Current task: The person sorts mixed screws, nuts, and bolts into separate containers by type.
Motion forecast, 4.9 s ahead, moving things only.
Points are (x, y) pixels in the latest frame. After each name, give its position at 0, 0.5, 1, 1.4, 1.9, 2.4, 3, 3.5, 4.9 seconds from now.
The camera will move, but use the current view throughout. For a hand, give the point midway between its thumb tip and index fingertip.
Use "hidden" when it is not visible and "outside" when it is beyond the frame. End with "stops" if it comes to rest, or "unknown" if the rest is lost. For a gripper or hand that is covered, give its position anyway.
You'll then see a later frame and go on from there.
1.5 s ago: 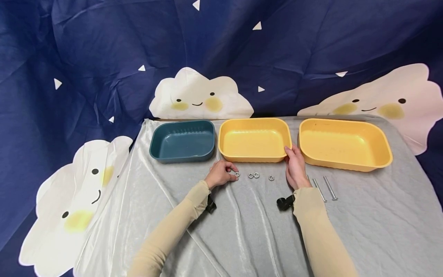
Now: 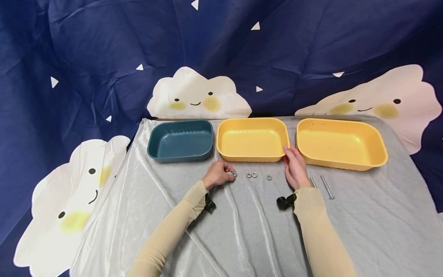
silver hex nut: (235, 175) (233, 173) (231, 170) (230, 166) (230, 160) (231, 157) (231, 153) (230, 151) (227, 141)
left hand: (240, 176) (238, 175) (237, 172) (235, 169) (236, 162) (238, 159) (238, 155) stops

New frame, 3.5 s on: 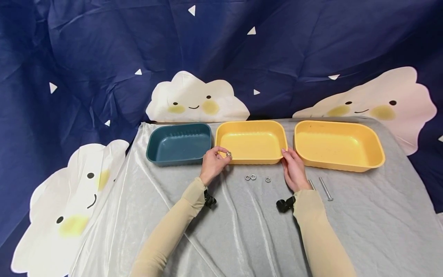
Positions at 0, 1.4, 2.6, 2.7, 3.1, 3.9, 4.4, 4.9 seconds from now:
silver hex nut: (228, 154) (225, 144) stops
left hand: (234, 155) (235, 154) (252, 174) (253, 175) (254, 178) stops

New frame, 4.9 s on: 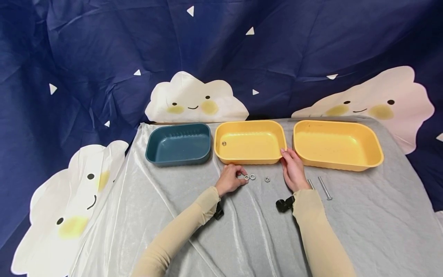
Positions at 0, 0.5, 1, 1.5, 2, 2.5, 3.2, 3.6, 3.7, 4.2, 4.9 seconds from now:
silver hex nut: (246, 178) (246, 178) (246, 178) (246, 178) (245, 175) (242, 169) (235, 158) (234, 156) (234, 156) (235, 155) (228, 142)
left hand: (251, 180) (251, 179) (251, 179) (251, 180) (249, 177) (247, 171) (240, 159) stops

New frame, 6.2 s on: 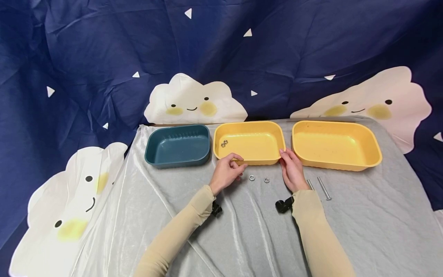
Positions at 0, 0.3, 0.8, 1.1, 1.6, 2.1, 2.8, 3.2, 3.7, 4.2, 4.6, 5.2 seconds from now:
left hand: (250, 163) (254, 172) (256, 177) (257, 178) (257, 179) (257, 179) (257, 180) (256, 180) (255, 181) (256, 183) (258, 183) (253, 175)

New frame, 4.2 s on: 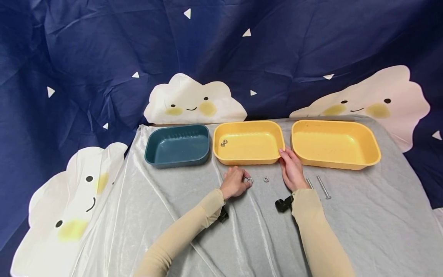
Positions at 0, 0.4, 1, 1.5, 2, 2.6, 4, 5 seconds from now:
silver hex nut: (250, 180) (251, 179) (247, 171) (245, 164) (241, 159) (239, 157) (239, 149) (239, 149)
left hand: (255, 182) (257, 182) (253, 174) (250, 168) (247, 162) (245, 158) (244, 157) (253, 161)

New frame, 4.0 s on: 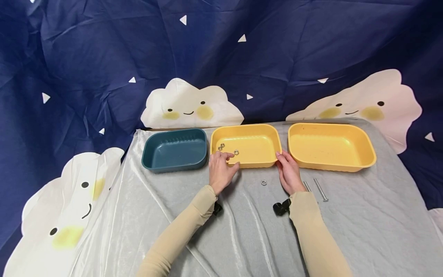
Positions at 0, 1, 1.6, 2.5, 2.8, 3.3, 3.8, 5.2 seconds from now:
left hand: (241, 160) (250, 165) (266, 182) stops

